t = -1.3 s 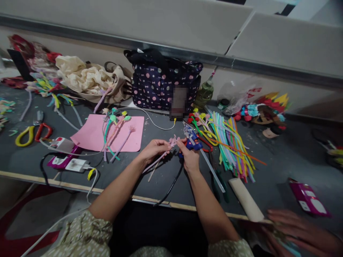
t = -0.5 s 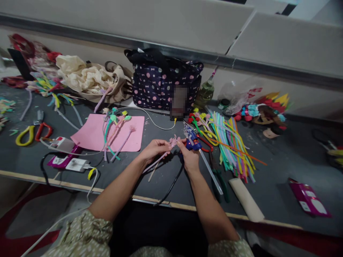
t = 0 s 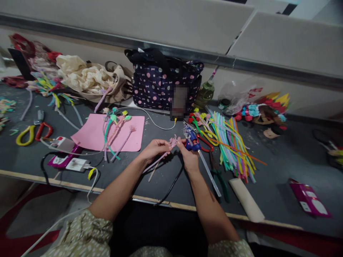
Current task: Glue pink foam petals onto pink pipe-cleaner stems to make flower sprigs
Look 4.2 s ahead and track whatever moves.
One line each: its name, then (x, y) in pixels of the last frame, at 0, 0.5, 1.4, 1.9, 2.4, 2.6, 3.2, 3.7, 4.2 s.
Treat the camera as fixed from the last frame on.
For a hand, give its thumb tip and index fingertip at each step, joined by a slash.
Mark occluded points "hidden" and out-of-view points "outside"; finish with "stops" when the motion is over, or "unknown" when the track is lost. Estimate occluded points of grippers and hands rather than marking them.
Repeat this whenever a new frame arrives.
left hand: (173, 148)/(170, 150) (173, 149)/(170, 150) (173, 149)/(170, 150) (172, 149)/(170, 150) (172, 149)/(170, 150) (172, 149)/(170, 150) (171, 149)/(170, 150) (171, 147)/(169, 148) (169, 141)/(168, 143)

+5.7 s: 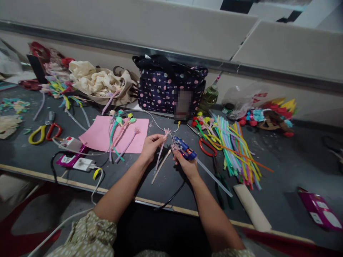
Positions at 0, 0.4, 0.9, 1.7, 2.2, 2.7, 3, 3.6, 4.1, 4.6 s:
blue hot glue gun: (184, 148) (184, 148) (184, 148) (183, 148) (181, 148) (189, 142) (179, 145) (182, 144) (195, 143) (190, 143)
right hand: (173, 151)/(175, 150) (173, 151)/(175, 150) (173, 152)/(175, 151) (172, 152)/(173, 150) (171, 152)/(174, 151) (182, 147)/(184, 147) (177, 152)/(180, 144) (178, 150)/(180, 145) (183, 145)/(185, 145) (182, 147)/(185, 146)

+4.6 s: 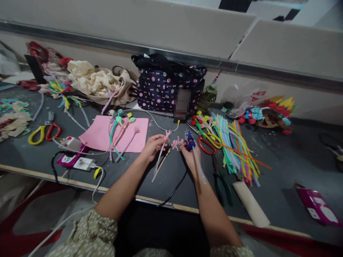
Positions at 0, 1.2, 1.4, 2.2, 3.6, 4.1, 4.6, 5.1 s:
blue hot glue gun: (190, 141) (190, 141) (191, 142) (191, 142) (196, 143) (200, 143) (194, 143) (191, 143)
left hand: (168, 138)/(167, 139) (168, 139)/(167, 139) (171, 141)/(170, 142) (173, 144)/(172, 145) stops
right hand: (182, 146)/(185, 145) (180, 144)/(183, 144) (179, 143)/(182, 143) (179, 145)/(182, 142) (184, 143)/(188, 143) (188, 142)/(192, 141) (182, 144)/(186, 143) (178, 145)/(182, 145)

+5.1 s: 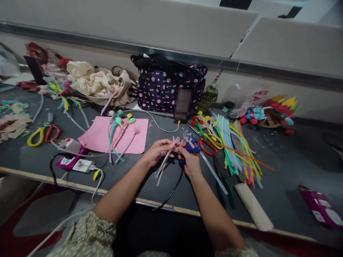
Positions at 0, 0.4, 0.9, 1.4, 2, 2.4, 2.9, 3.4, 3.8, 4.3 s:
blue hot glue gun: (191, 145) (192, 144) (192, 145) (198, 146) (197, 144) (196, 144) stops
pink pipe-cleaner flower stem: (166, 157) (166, 158) (166, 158) (164, 159) (158, 161) stops
left hand: (174, 146)/(173, 146) (173, 146)/(173, 147) (173, 146)/(173, 146) (174, 147)/(172, 148) (175, 152)/(173, 153) stops
right hand: (179, 147)/(182, 146) (179, 147)/(182, 146) (179, 146)/(182, 146) (185, 144)/(189, 143) (183, 147)/(186, 147) stops

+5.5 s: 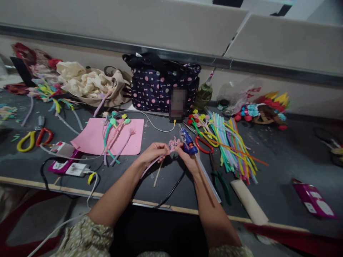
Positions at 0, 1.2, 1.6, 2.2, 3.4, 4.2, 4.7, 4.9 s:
blue hot glue gun: (188, 143) (189, 143) (188, 144) (187, 144) (195, 144) (185, 144) (180, 146) (178, 146)
pink pipe-cleaner flower stem: (154, 161) (154, 161) (154, 161) (154, 160) (159, 154) stops
left hand: (170, 153)/(168, 154) (171, 153)/(169, 154) (171, 151)/(168, 153) (169, 153)/(168, 154) (166, 143)/(166, 143) (163, 139)/(162, 139) stops

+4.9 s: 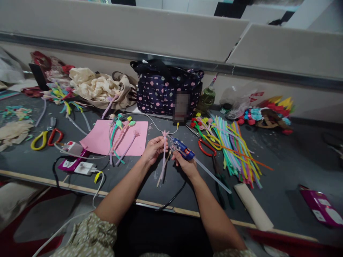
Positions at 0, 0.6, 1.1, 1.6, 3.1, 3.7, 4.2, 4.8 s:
blue hot glue gun: (182, 148) (181, 148) (181, 149) (181, 149) (181, 150) (180, 150) (179, 150) (199, 143)
pink pipe-cleaner flower stem: (165, 153) (164, 154) (164, 154) (164, 154) (163, 155) (163, 154) (164, 155) (157, 154)
right hand: (173, 151)/(173, 153) (173, 151)/(173, 153) (172, 152)/(173, 153) (171, 153)/(174, 154) (172, 153)/(174, 153) (171, 154)/(173, 152) (171, 154)/(172, 153) (189, 143)/(191, 145)

